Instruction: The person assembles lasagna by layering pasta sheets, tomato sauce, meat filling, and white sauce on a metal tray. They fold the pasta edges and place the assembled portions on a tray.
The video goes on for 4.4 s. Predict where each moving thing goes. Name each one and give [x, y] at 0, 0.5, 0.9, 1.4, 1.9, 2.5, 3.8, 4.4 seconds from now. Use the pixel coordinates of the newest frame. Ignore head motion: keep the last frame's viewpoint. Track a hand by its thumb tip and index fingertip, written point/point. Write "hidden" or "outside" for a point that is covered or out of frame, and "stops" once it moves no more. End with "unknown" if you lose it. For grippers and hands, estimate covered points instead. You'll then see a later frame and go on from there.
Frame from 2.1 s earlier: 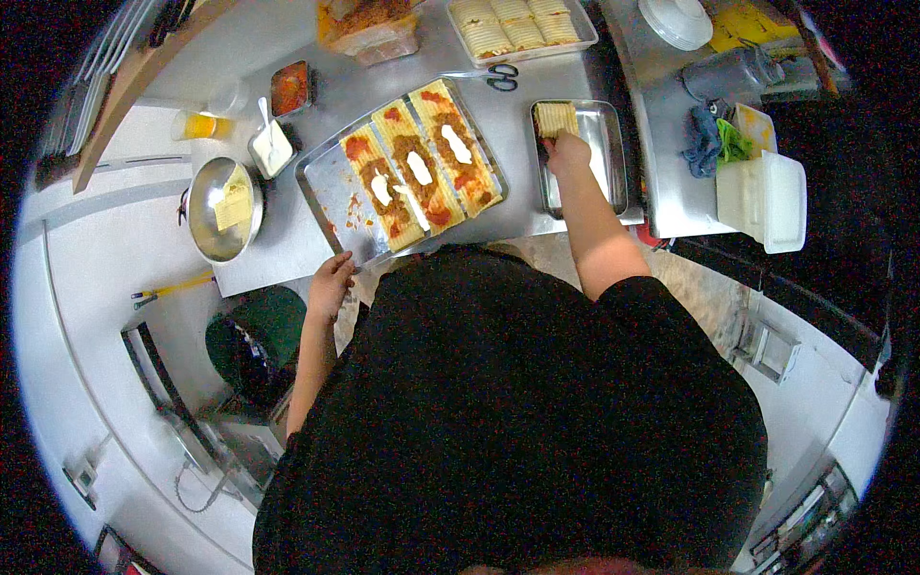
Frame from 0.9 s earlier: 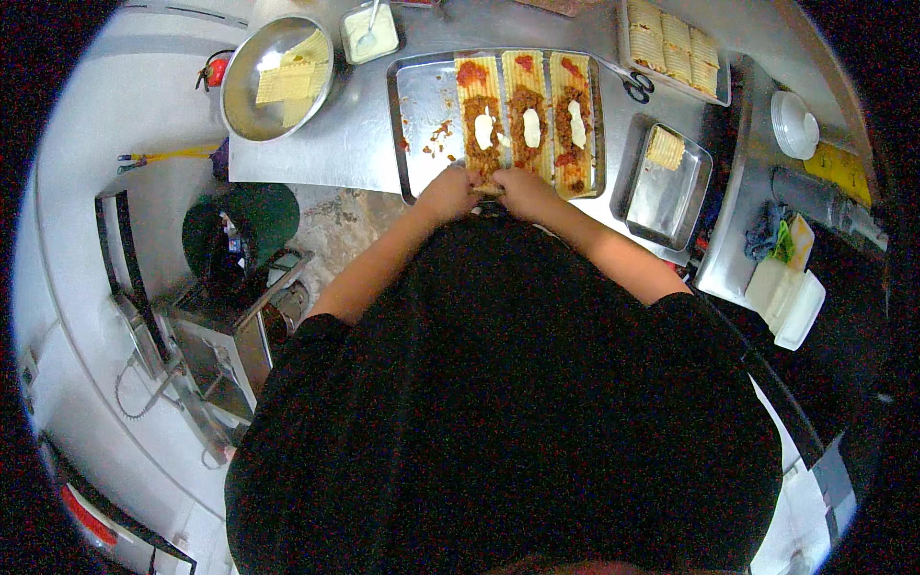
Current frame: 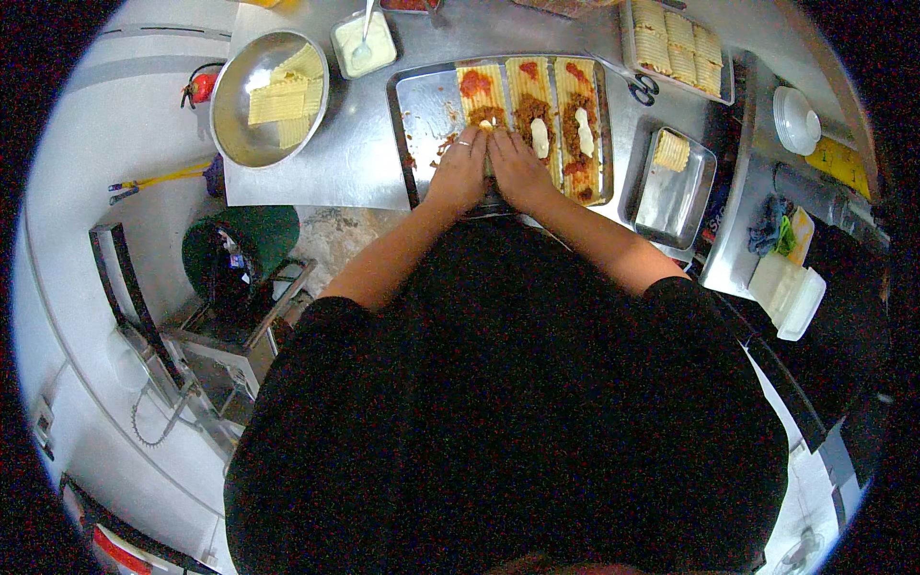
filled lasagna sheet: [484, 124] [482, 141] [483, 133] [481, 132] [483, 126] [483, 116] [467, 137] [681, 165]
left hand: [483, 162]/[486, 136] [481, 168]/[461, 134] [466, 144]/[468, 131] [472, 166]/[466, 128] [478, 152]/[475, 117] [467, 117]/[467, 104] [457, 138]/[454, 134] [433, 147]/[433, 145]
right hand: [496, 160]/[493, 137] [492, 167]/[489, 144] [498, 147]/[503, 125] [499, 163]/[493, 131] [491, 150]/[490, 132] [489, 136]/[501, 112] [466, 131]/[465, 118] [695, 164]/[685, 150]

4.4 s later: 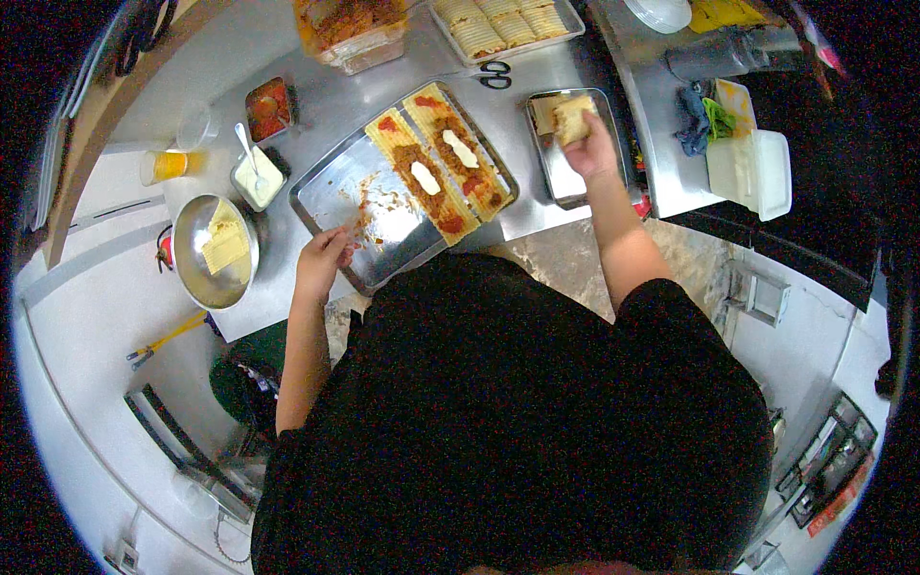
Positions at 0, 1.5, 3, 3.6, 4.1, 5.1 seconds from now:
left hand: [345, 234]/[348, 230] [449, 233]/[445, 233] [423, 189]/[416, 167] [423, 215]/[413, 205] [411, 204]/[402, 202] [385, 184]/[385, 166]
right hand: [586, 109]/[573, 103] [471, 216]/[473, 215] [438, 186]/[425, 166] [430, 205]/[422, 192] [437, 195]/[438, 176] [422, 208]/[404, 185]

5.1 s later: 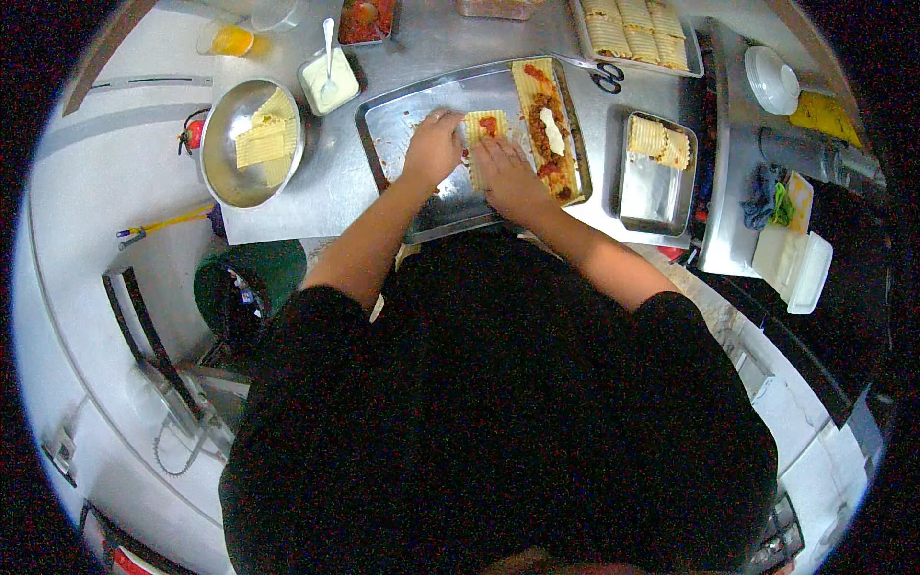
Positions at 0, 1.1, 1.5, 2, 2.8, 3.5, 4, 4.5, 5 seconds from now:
filled lasagna sheet: [486, 147] [485, 136] [470, 135] [490, 131] [655, 166] [651, 176] [634, 162] [645, 171] [645, 171]
left hand: [461, 135]/[466, 118] [466, 140]/[456, 131] [466, 145]/[462, 129] [476, 130]/[473, 116] [452, 155]/[449, 151] [588, 192]/[577, 189] [608, 192]/[594, 188] [541, 204]/[534, 199] [494, 208]/[488, 200]
right hand: [491, 174]/[481, 143] [500, 150]/[516, 120] [492, 160]/[481, 123] [491, 154]/[493, 147] [638, 165]/[629, 150] [635, 174]/[631, 176] [603, 166]/[606, 166] [634, 177]/[640, 176] [658, 164]/[662, 160]

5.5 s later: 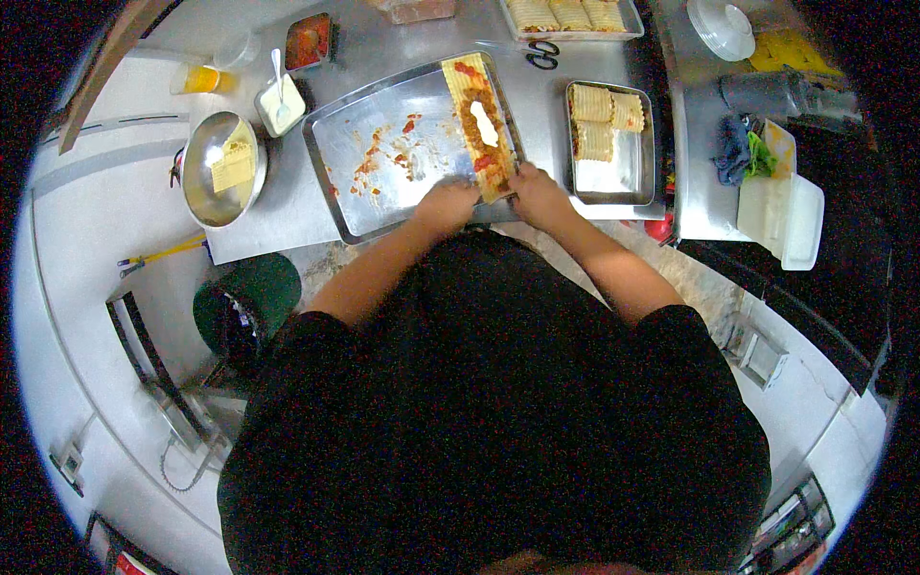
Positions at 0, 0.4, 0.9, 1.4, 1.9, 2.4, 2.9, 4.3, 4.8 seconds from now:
filled lasagna sheet: [483, 125] [479, 143] [477, 138] [475, 128] [469, 148] [466, 142] [463, 138] [466, 130] [471, 141]
left hand: [469, 205]/[469, 198] [483, 222]/[476, 213] [472, 136]/[464, 135] [472, 175]/[474, 143] [471, 173]/[464, 158] [459, 149]/[448, 143] [462, 155]/[449, 132] [451, 138]/[455, 129] [463, 133]/[459, 131]
right hand: [518, 196]/[514, 187] [500, 212]/[501, 209] [493, 146]/[492, 135] [487, 172]/[481, 146] [480, 171]/[482, 160] [485, 151]/[487, 123] [482, 167]/[472, 135] [481, 158]/[465, 121] [480, 140]/[477, 138]

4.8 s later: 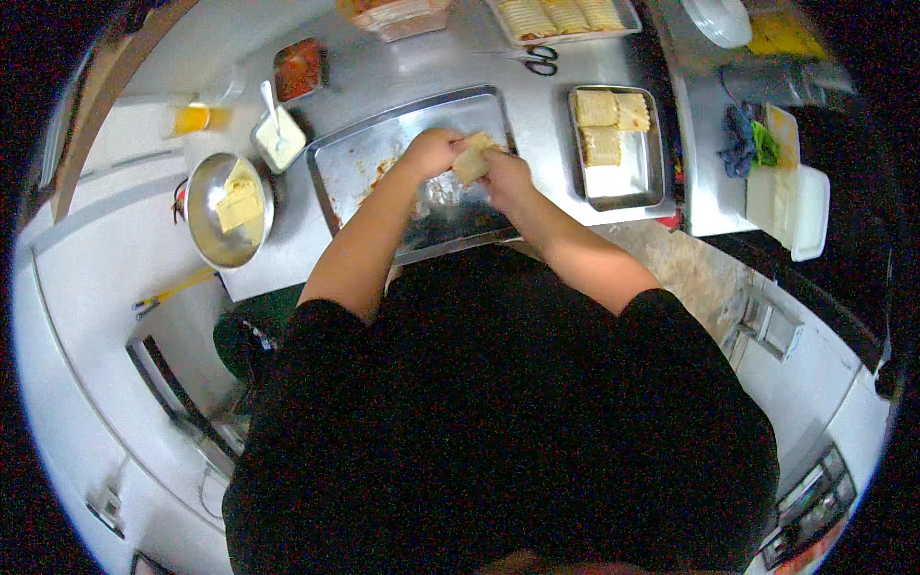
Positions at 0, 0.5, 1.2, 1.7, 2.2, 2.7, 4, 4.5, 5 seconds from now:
filled lasagna sheet: [474, 157] [577, 159] [637, 150] stops
left hand: [464, 147]/[460, 144] [417, 163]/[422, 165] [395, 202]/[398, 200] [382, 221]/[385, 220] [318, 300]/[336, 290] [375, 445]/[380, 440] [419, 493]/[419, 488] [377, 502]/[379, 497] [289, 479]/[293, 475]
right hand: [481, 151]/[479, 149] [584, 146]/[567, 137] [641, 155]/[638, 154] [615, 160]/[609, 156] [597, 170]/[592, 173] [333, 293]/[339, 295] [236, 429]/[241, 429] [246, 434]/[251, 435] [251, 444]/[252, 444]

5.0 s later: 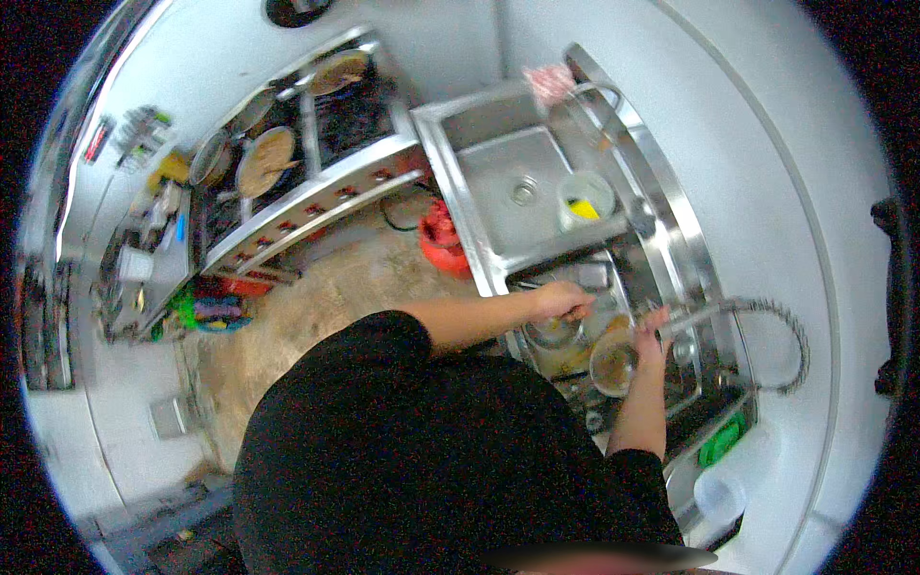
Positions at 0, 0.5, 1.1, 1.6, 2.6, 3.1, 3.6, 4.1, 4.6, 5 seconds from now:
left hand: [591, 301]/[580, 315] [652, 340]/[649, 337] [564, 325]/[566, 316] [523, 287]/[535, 276] [507, 477]/[512, 472] outside outside outside outside outside
right hand: [664, 314]/[660, 318] [655, 338]/[647, 331] [653, 333]/[653, 337] [551, 388]/[559, 383] [356, 502]/[355, 499] outside/[416, 574] [383, 565]/[380, 562] outside outside outside

